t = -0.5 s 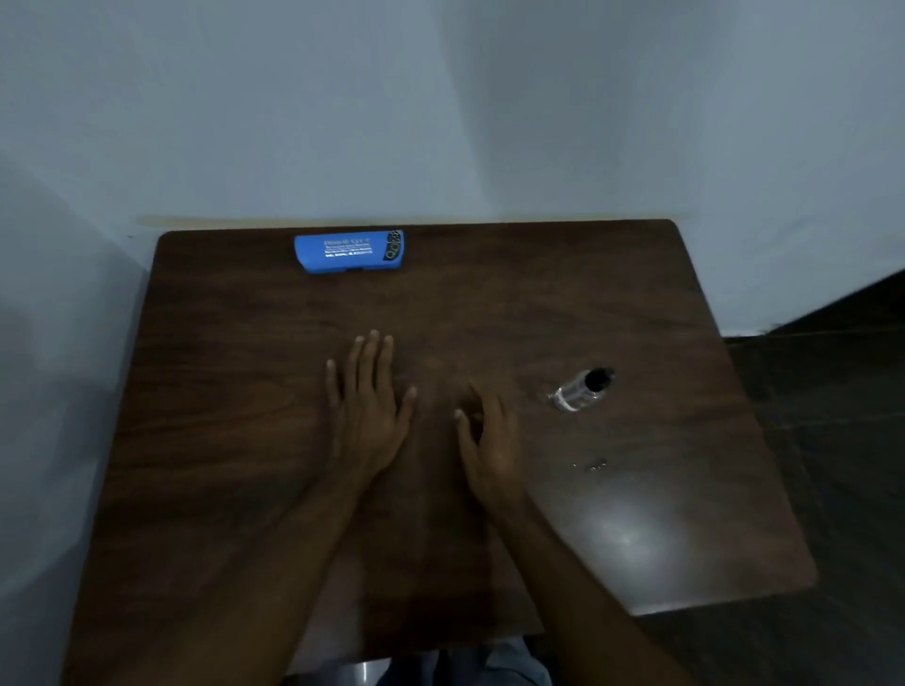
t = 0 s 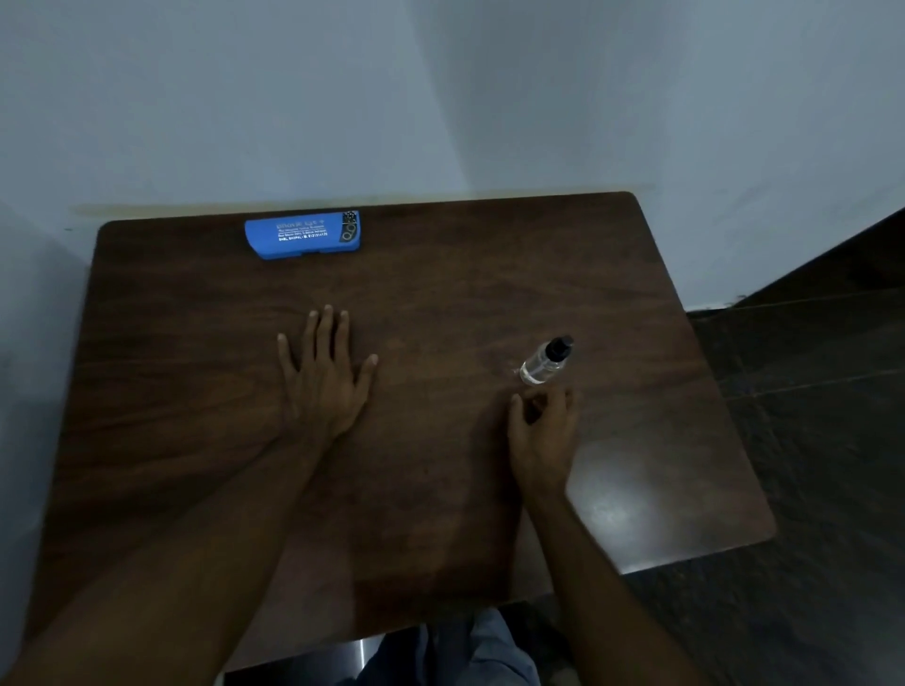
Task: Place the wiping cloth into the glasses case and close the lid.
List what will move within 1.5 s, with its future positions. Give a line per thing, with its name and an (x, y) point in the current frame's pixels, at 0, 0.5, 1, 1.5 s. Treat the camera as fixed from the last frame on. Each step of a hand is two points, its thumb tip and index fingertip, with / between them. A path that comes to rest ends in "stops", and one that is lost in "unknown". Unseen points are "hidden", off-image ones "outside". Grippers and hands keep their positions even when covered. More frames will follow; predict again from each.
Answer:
small clear spray bottle with black cap: (546, 361) (503, 321) (393, 211) (397, 208)
right hand: (517, 400)/(528, 401) (481, 327)/(511, 308) (393, 213)/(395, 208) (397, 233)/(398, 215)

